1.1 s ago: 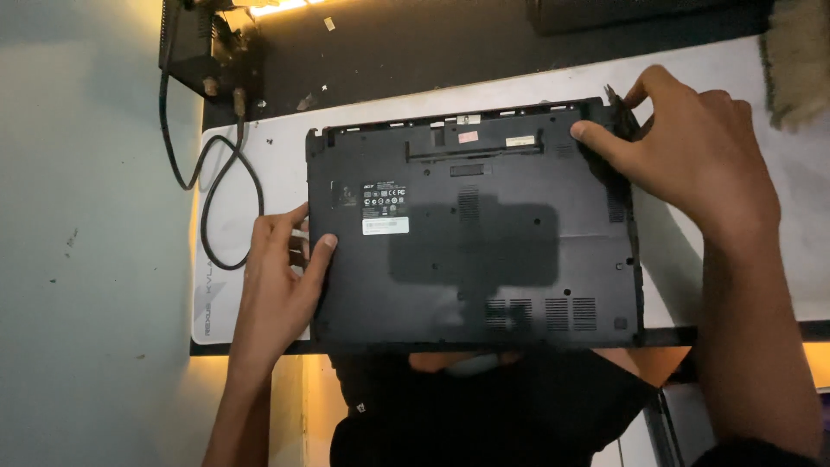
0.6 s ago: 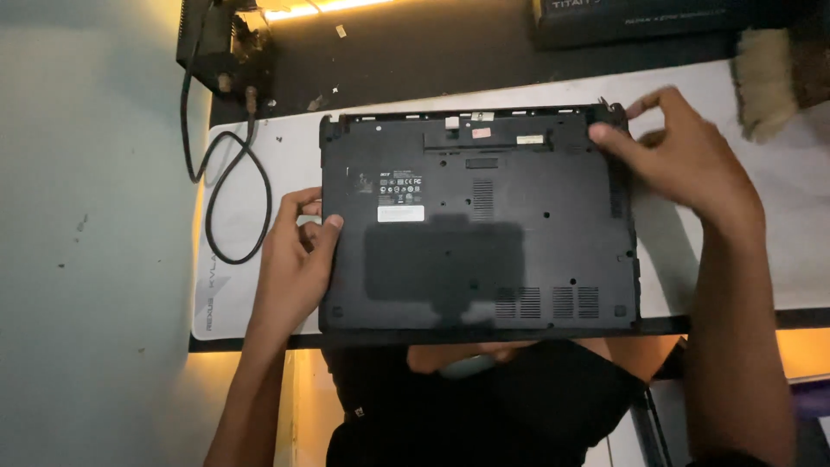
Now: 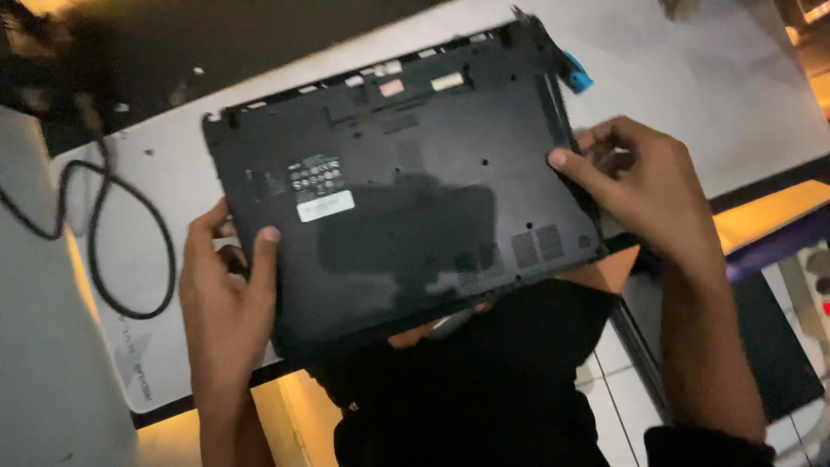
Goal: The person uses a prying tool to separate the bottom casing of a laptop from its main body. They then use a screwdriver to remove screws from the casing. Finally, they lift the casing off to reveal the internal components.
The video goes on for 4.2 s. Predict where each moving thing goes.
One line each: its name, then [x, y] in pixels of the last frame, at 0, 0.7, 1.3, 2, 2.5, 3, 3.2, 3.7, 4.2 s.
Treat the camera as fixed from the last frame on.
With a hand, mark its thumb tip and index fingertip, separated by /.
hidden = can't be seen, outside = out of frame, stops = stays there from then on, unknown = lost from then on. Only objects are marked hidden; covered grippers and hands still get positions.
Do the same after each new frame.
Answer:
black laptop bottom casing: [405, 188] [512, 208] [715, 234] [711, 126] [724, 66] [697, 56] [713, 62] [705, 57] [695, 52]
cleaning brush with pale bristles: [682, 8] [682, 8] outside hidden hidden hidden hidden hidden hidden
blue-handled screwdriver: [573, 73] [573, 73] [573, 73] [573, 73] [573, 73] [573, 73] [573, 73] [535, 41] [413, 22]
left hand: [265, 229]/[231, 201] [332, 181]/[306, 132] outside unknown
right hand: [556, 158]/[573, 154] [701, 250]/[724, 190] outside [804, 233]/outside [764, 191]/[805, 184] [768, 168]/[786, 157] [786, 170]/[813, 136] [795, 174]/[787, 190] [769, 165]/[789, 135]

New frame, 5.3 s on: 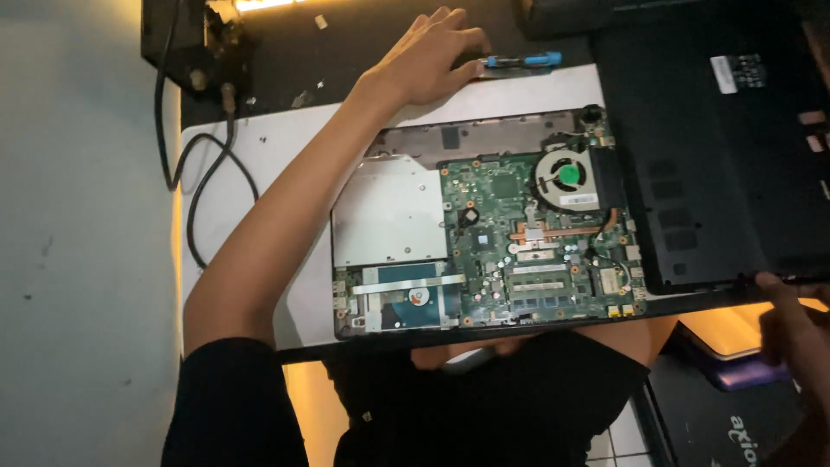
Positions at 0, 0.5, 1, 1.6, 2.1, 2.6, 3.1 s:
black laptop bottom casing: [720, 156] [763, 232] [763, 232] [763, 232] [763, 232] hidden hidden
blue-handled screwdriver: [521, 61] [523, 65] [523, 65] [547, 108] [546, 110] [544, 118] [547, 125]
flat metal prying tool: [516, 74] [522, 109] stops
left hand: [484, 66]/[483, 57] [410, 280]/[379, 193] [418, 340]/[387, 248] [389, 141]/[396, 139] [391, 154]/[393, 153] [379, 137]/[382, 149] [364, 138]/[371, 153]
right hand: [783, 296]/[794, 315] [593, 285]/[618, 244] [578, 275]/[590, 244] [583, 104]/[575, 91] [579, 87]/[586, 102] [569, 110]/[591, 105] [574, 117]/[594, 113]

